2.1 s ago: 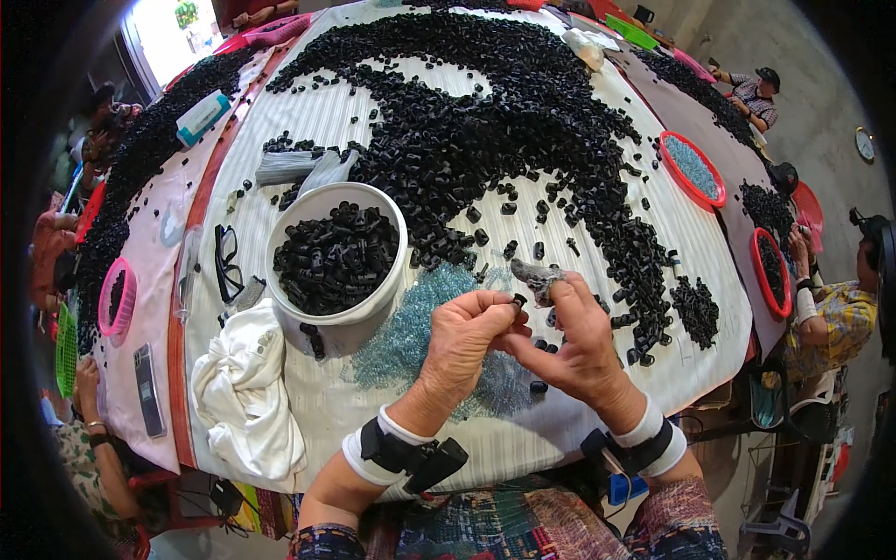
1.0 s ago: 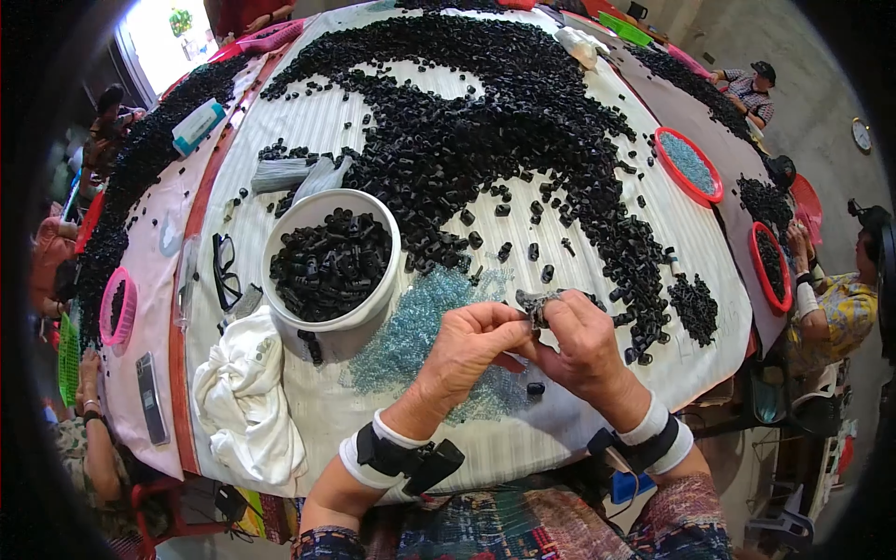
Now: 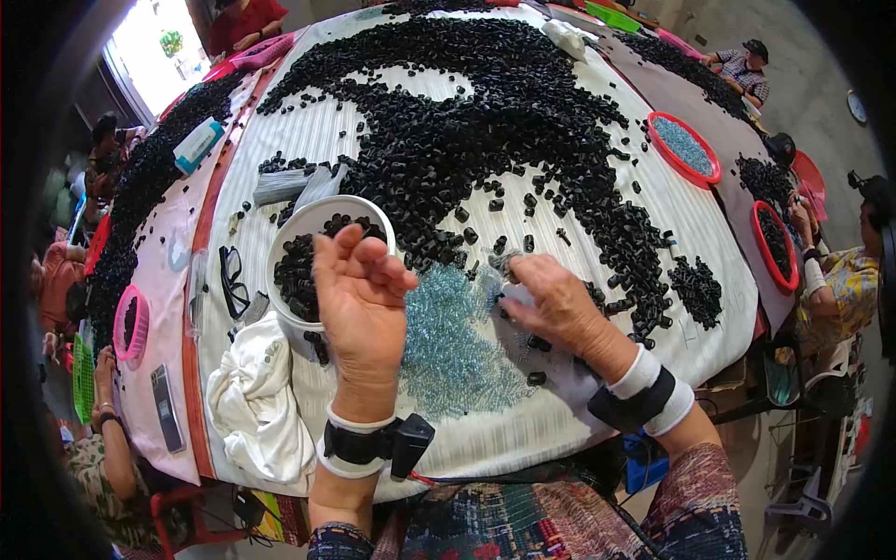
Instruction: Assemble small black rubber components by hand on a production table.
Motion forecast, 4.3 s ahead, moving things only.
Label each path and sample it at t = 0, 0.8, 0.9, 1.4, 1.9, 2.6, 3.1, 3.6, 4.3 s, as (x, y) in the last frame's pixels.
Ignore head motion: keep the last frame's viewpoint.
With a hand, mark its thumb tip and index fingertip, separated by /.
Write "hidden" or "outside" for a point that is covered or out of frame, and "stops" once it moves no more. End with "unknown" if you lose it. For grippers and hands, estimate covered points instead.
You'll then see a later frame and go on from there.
left hand: (315, 243)/(355, 229) (464, 271)/(471, 270) (472, 275)/(477, 274) (486, 280)/(485, 269) (481, 279)/(485, 269) (513, 306)/(512, 293) (517, 309)/(515, 296) (520, 311)/(518, 299) (515, 302)/(517, 291)
right hand: (513, 297)/(513, 269) (552, 268)/(549, 245) (549, 268)/(547, 243) (541, 284)/(533, 259) (554, 319)/(547, 306) (548, 310)/(542, 291) (549, 307)/(544, 295) (539, 311)/(534, 296) (541, 306)/(534, 293)

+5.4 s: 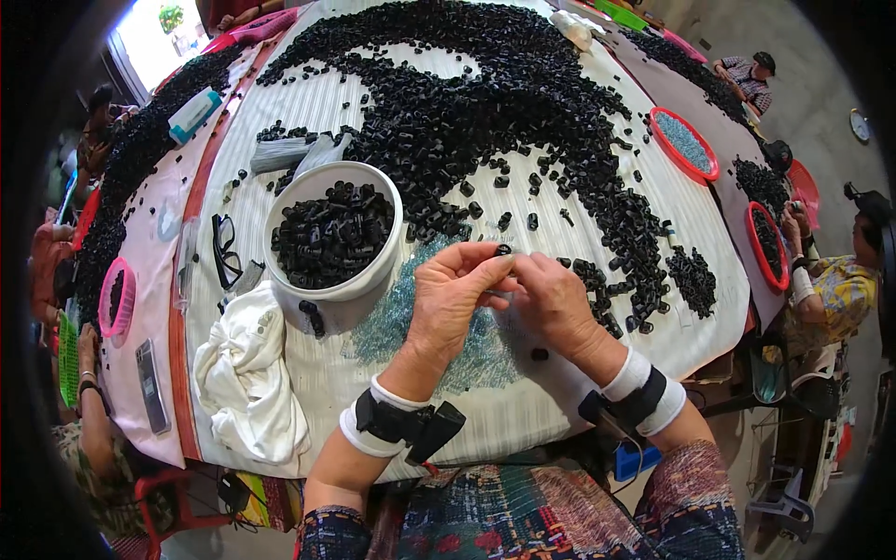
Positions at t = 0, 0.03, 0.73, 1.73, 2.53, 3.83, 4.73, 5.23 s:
small black rubber cap: (503, 251) (503, 251) (524, 266) (527, 274) (515, 265) (530, 281) hidden hidden
left hand: (500, 259)/(498, 247) (501, 260)/(499, 247) (521, 277)/(523, 266) (526, 282)/(524, 277) (508, 271)/(513, 271) (517, 274)/(528, 281) (507, 262)/(531, 267) (503, 252)/(528, 265)
right hand: (523, 283)/(517, 267) (524, 282)/(518, 265) (539, 259)/(548, 239) (545, 279)/(545, 259) (525, 283)/(535, 253) (523, 287)/(546, 279) (531, 250)/(531, 224) (442, 222)/(437, 172)

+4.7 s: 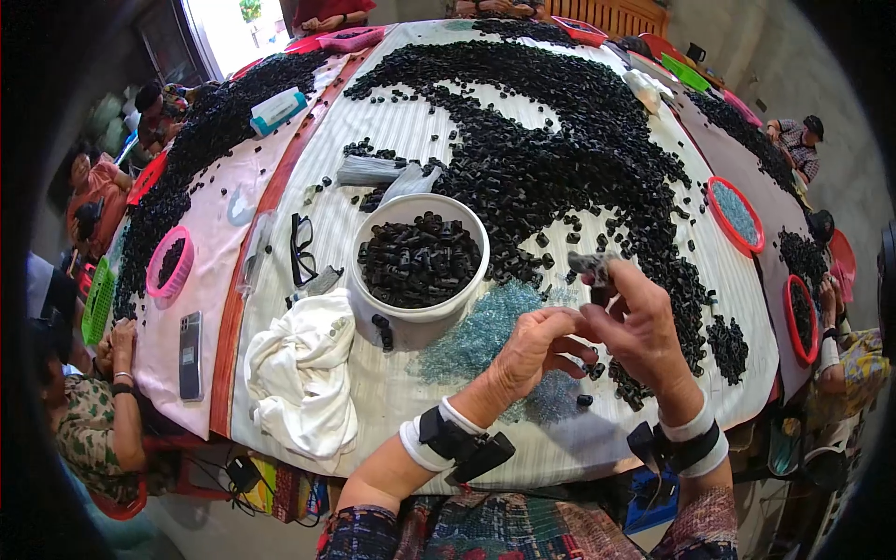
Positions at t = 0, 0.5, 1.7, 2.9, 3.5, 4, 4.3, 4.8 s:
small black rubber cap: hidden hidden (589, 333) (580, 316) (590, 330) (589, 329) (591, 329) (583, 317)
left hand: (574, 313)/(592, 320) (573, 304)/(591, 319) (585, 337)/(584, 328) (578, 323)/(577, 312) (586, 339)/(587, 328) (586, 336)/(587, 327) (588, 337)/(590, 327) (584, 326)/(581, 315)
right hand: (598, 306)/(601, 283) (530, 270)/(530, 225) (602, 334)/(610, 319) (606, 347)/(607, 324) (608, 326)/(620, 309) (603, 327)/(614, 313) (607, 332)/(616, 316) (643, 340)/(643, 323)

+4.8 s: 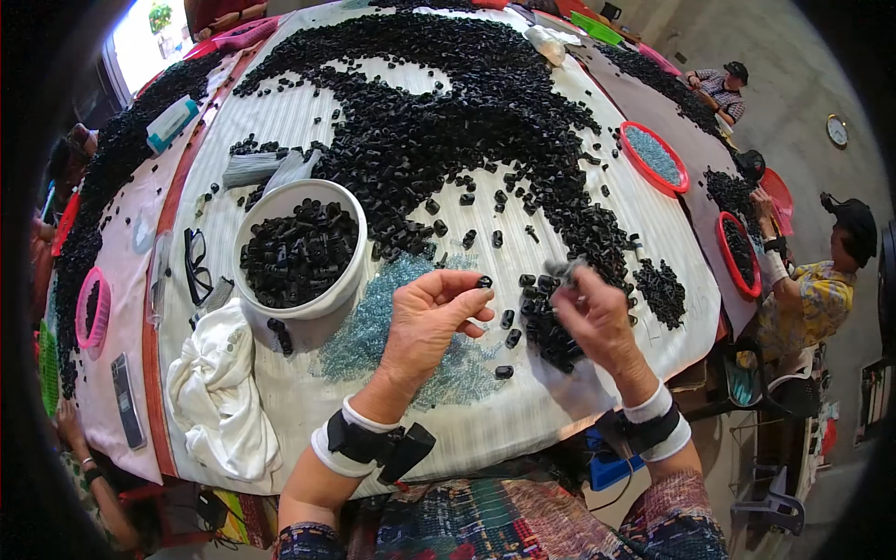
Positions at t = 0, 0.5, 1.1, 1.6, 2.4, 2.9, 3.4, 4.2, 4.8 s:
small black rubber cap: (484, 283) (482, 283) (480, 285) (484, 286) (510, 303) (508, 303) (509, 304) hidden hidden
left hand: (485, 292)/(483, 281) (481, 294)/(479, 283) (478, 295)/(476, 283) (484, 295)/(481, 286) (506, 314)/(506, 301) (501, 314)/(503, 302) (502, 314)/(502, 307) stops
right hand: (560, 296)/(557, 278) (568, 282)/(568, 270) (561, 303)/(563, 292) (555, 299)/(557, 292) (537, 297)/(543, 276) (524, 297)/(533, 288) (526, 311)/(526, 302) (498, 326)/(515, 313) (500, 323)/(525, 323)

